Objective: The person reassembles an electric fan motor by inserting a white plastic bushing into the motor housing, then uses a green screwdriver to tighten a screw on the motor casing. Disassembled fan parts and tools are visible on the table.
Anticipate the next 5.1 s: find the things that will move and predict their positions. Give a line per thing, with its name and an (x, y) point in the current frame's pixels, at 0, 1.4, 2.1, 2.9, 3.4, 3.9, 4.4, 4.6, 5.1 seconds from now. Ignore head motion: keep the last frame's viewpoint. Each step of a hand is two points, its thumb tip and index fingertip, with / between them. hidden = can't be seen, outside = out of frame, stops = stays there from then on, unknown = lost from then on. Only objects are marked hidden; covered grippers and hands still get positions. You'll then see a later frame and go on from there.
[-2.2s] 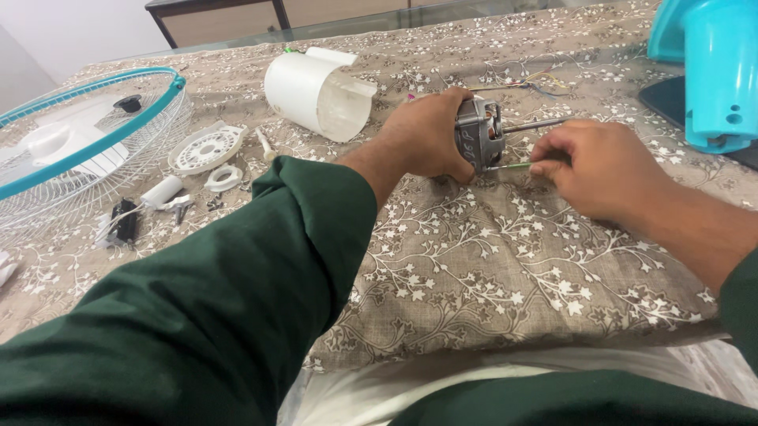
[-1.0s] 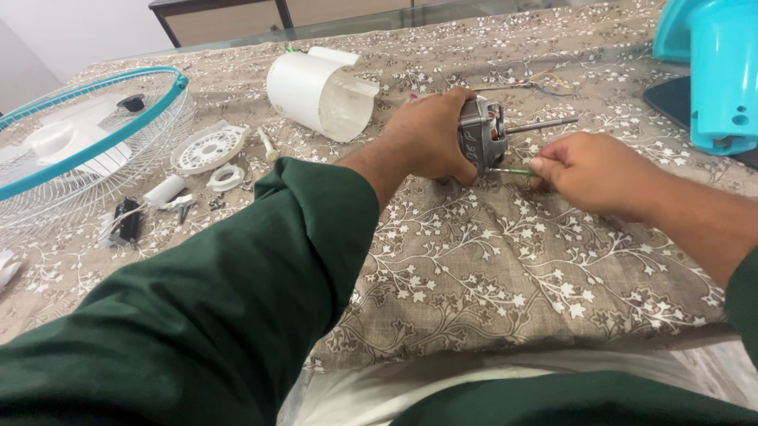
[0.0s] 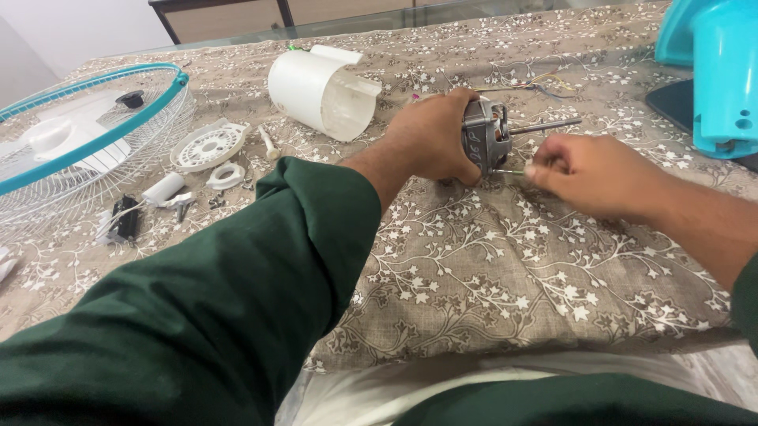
grey metal fan motor: (483, 135) (480, 135) (474, 134) (464, 146) stops
green screwdriver: (525, 173) (525, 163) (526, 166) (525, 173) (539, 169) (483, 225) (488, 220) (494, 219) (486, 222)
left hand: (472, 183)/(468, 98) (468, 182)/(465, 97) (482, 162)/(459, 77) (246, 188)/(240, 180) (187, 232)/(177, 232) (211, 235)/(204, 224) (250, 240)/(243, 237) (246, 225)/(242, 224) (352, 181)/(350, 186)
right hand: (529, 179)/(547, 180) (531, 158)/(536, 154) (536, 166)/(547, 171) (533, 173)/(545, 174) (507, 205)/(547, 194) (460, 239)/(477, 223) (461, 236)/(484, 222) (455, 245)/(483, 220) (493, 183)/(523, 134)

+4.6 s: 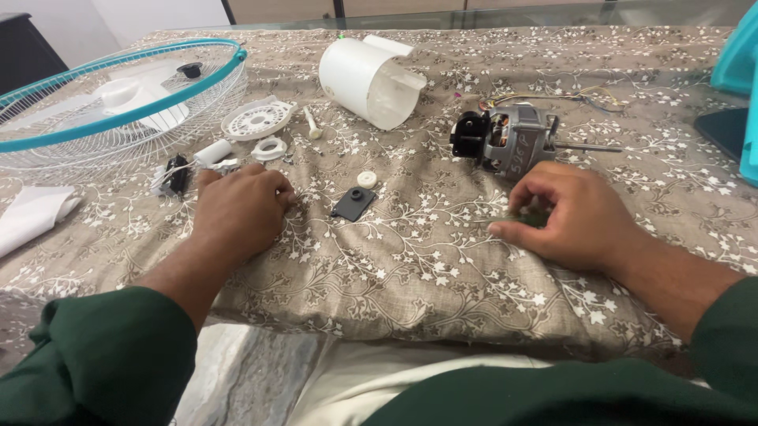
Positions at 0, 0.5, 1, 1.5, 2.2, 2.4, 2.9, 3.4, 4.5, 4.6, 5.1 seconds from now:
left hand: (290, 194)/(286, 194) (396, 163)/(393, 168) (497, 174)/(478, 159) (500, 175)/(490, 167) (506, 177)/(491, 174) (500, 180)/(494, 170) (506, 181)/(492, 177) (506, 181)/(492, 182) (507, 182)/(493, 175) (506, 182)/(493, 175) (504, 172)/(497, 172)
right hand: (489, 235)/(519, 215) (535, 180)/(571, 134) (534, 180)/(570, 119) (533, 179)/(567, 126) stops

